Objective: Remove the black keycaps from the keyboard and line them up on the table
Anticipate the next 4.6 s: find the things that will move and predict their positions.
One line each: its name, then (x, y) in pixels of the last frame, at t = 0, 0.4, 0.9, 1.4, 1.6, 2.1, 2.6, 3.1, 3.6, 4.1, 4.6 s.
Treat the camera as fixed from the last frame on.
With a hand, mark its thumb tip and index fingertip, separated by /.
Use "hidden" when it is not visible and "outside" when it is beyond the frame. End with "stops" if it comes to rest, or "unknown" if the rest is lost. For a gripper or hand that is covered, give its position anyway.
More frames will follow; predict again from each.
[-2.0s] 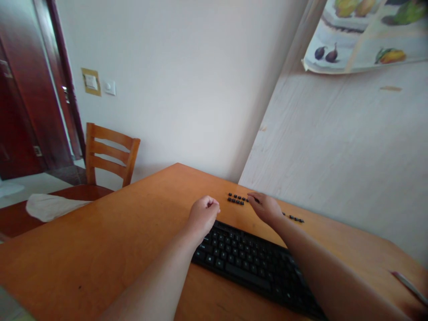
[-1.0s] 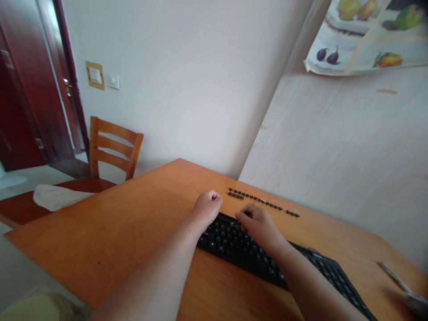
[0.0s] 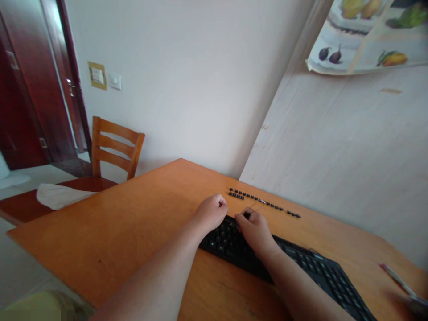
wire keycap puller with black handle: (247, 215) (258, 210) (262, 207) (248, 216) (257, 207) (259, 200) (252, 200) (252, 201) (253, 201) (254, 200) (266, 206)
black keycap: hidden (238, 216) (237, 210) (238, 208) (245, 202) (252, 199) (248, 198) stops
left hand: (224, 207)/(226, 209) (229, 209)/(232, 208) (236, 211)/(237, 205) (236, 210)/(236, 201) (232, 203)/(231, 198) (218, 199)/(219, 199) (218, 200)/(219, 201) stops
right hand: (238, 215)/(239, 223) (248, 205)/(250, 217) (252, 202)/(247, 199) (241, 213)/(237, 208) (249, 207)/(247, 203) (255, 201)/(253, 200) (250, 200)/(248, 198) (249, 200)/(248, 199) (251, 200)/(250, 200) (251, 200)/(250, 199) (254, 206)/(256, 209)

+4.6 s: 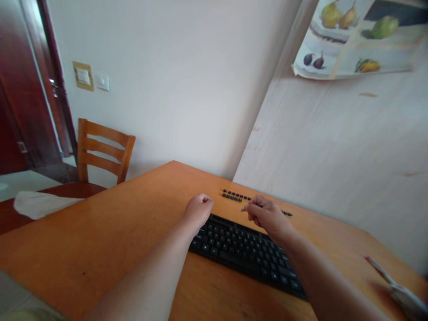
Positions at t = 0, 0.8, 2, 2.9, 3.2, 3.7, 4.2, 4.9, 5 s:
wire keycap puller with black handle: (258, 206) (243, 219) (256, 213) (247, 218) (265, 202) (254, 201) (250, 200) (252, 199) (257, 198)
black keycap: hidden hidden (236, 217) (236, 212) (254, 200) (249, 201) (245, 201) stops
left hand: (211, 203)/(213, 205) (212, 204)/(213, 206) (234, 218)/(236, 214) (233, 212)/(231, 203) (221, 204)/(221, 203) (217, 203)/(217, 205) stops
right hand: (246, 207)/(248, 209) (233, 218)/(236, 224) (244, 208)/(246, 217) (239, 216)/(238, 211) (256, 204)/(256, 202) (251, 205)/(250, 203) (248, 203)/(245, 201) (247, 200)/(247, 199) (250, 196)/(249, 198)

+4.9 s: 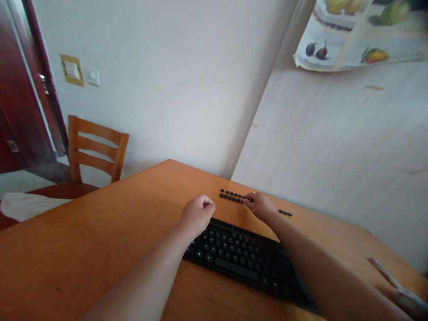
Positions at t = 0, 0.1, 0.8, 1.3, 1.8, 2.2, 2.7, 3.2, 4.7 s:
wire keycap puller with black handle: (251, 200) (255, 198) (261, 218) (251, 223) (244, 226) (252, 224) (260, 219) (257, 222) (254, 202)
black keycap: hidden hidden hidden hidden hidden (237, 241) (236, 226) (232, 221) (248, 203)
left hand: (213, 206)/(213, 208) (213, 206)/(213, 208) (216, 210)/(217, 212) (220, 212)/(220, 214) (222, 215)/(222, 217) (227, 221)/(226, 221) (237, 227)/(238, 222) (234, 221)/(234, 215) (215, 205)/(216, 207)
right hand: (246, 201)/(246, 199) (249, 197)/(248, 199) (248, 217)/(248, 225) (239, 221)/(242, 230) (236, 223)/(239, 232) (242, 221)/(245, 231) (248, 213)/(250, 224) (246, 217)/(242, 210) (251, 204)/(250, 203)

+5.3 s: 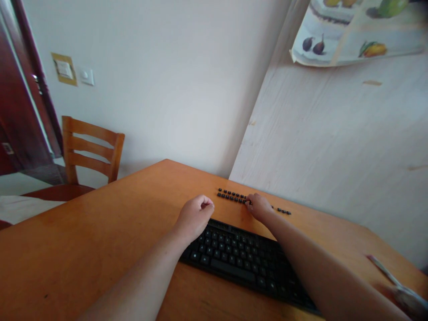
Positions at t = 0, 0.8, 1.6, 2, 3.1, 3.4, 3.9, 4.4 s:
wire keycap puller with black handle: (249, 202) (250, 202) (251, 202) (251, 202) (253, 224) (249, 225) (244, 227) (249, 226)
left hand: (212, 206)/(213, 208) (212, 206)/(214, 209) (213, 207)/(214, 209) (213, 207)/(214, 209) (225, 218)/(226, 217) (226, 225)/(228, 222) (226, 228)/(228, 225) (226, 230)/(229, 228)
right hand: (248, 203)/(247, 202) (249, 203)/(247, 202) (248, 203)/(247, 202) (248, 203)/(247, 201) (240, 222)/(245, 230) (238, 224)/(242, 232) (237, 227)/(238, 233) (240, 226)/(243, 234)

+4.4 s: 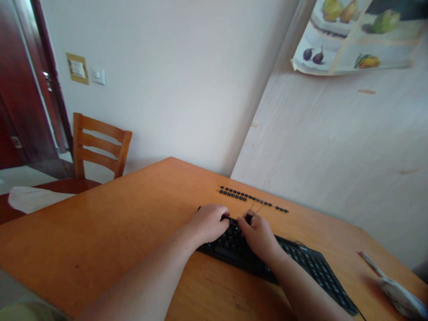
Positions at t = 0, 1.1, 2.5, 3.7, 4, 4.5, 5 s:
wire keycap puller with black handle: (249, 218) (256, 217) (255, 202) (274, 216) (265, 220) (253, 220) (262, 220)
black keycap: hidden (234, 214) (249, 201) stops
left hand: (228, 221)/(231, 220) (235, 215)/(235, 211) (223, 203)/(223, 204) (224, 206)/(225, 207) (226, 208)/(226, 208) (228, 210)/(228, 211) (232, 217)/(231, 217)
right hand: (240, 218)/(243, 226) (246, 211)/(241, 203) (253, 203)/(251, 201) (260, 217)/(261, 218) (252, 216)/(256, 225) (243, 218)/(247, 228) (251, 217)/(254, 227)

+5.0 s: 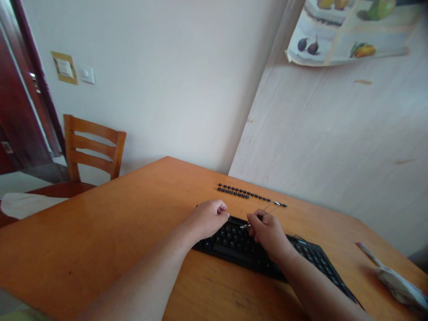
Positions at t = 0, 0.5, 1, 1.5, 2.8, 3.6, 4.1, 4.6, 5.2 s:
wire keycap puller with black handle: (260, 217) (265, 212) (257, 221) (258, 214) (256, 198) (280, 202) (267, 218) (259, 221) (275, 216)
black keycap: (241, 229) (239, 218) (235, 215) (244, 210) (252, 198) stops
left hand: (230, 215)/(229, 215) (239, 221)/(239, 216) (237, 217)/(236, 210) (234, 210)/(232, 204) (222, 202)/(222, 203) (224, 203)/(224, 205) (228, 207)/(228, 209) (232, 213)/(232, 216) (235, 217)/(234, 218)
right hand: (249, 214)/(253, 224) (254, 207)/(255, 219) (244, 217)/(241, 209) (249, 215)/(247, 212) (254, 199)/(252, 198) (267, 200)/(264, 203) (253, 217)/(257, 225) (249, 218)/(253, 226) (262, 210)/(265, 221)

